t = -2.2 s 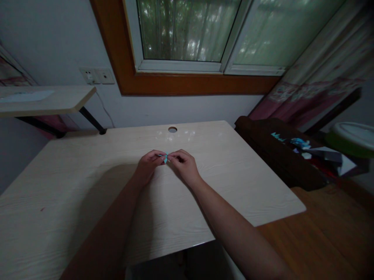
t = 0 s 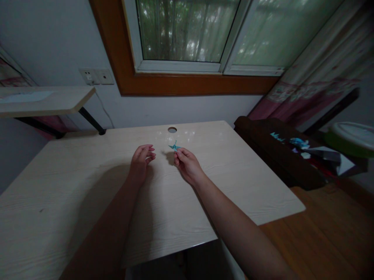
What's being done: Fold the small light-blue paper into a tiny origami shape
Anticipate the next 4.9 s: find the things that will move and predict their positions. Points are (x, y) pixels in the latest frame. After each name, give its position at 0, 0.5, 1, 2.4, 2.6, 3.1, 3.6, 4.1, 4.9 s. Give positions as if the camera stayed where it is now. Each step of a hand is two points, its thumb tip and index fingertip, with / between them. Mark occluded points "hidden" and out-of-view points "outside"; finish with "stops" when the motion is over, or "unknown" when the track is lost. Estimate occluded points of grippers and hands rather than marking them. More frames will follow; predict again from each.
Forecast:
small light-blue origami paper: (175, 147) (175, 146) (165, 152) (165, 159) (165, 159) (165, 160) (165, 159) (177, 148) (177, 149)
left hand: (148, 147)/(152, 147) (150, 148)/(154, 148) (157, 151)/(159, 149) (165, 157)/(165, 157) (165, 158)/(166, 158) (165, 157)/(166, 159) (165, 158)/(166, 157) (152, 148)/(155, 146) (156, 150)/(159, 151)
right hand: (177, 151)/(176, 153) (177, 151)/(177, 153) (174, 154)/(172, 155) (170, 158)/(169, 157) (170, 158)/(169, 157) (170, 161)/(168, 159) (171, 161)/(168, 159) (181, 151)/(180, 151) (181, 153)/(181, 154)

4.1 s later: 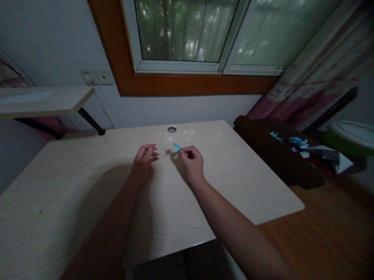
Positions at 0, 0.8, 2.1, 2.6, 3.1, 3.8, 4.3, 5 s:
small light-blue origami paper: (176, 148) (177, 148) (166, 158) (166, 158) (165, 156) (174, 150) (172, 152) (167, 157)
left hand: (152, 148)/(155, 146) (155, 150)/(159, 151) (165, 159)/(165, 157) (165, 158)/(166, 158) (165, 159)/(166, 153) (164, 158)/(161, 148) (163, 155)/(163, 153) (160, 155)/(161, 154)
right hand: (181, 151)/(180, 151) (181, 153)/(181, 153) (171, 160)/(168, 158) (170, 158)/(168, 156) (169, 160)/(168, 159) (176, 152)/(176, 151) (175, 154)/(174, 154) (171, 157)/(170, 158)

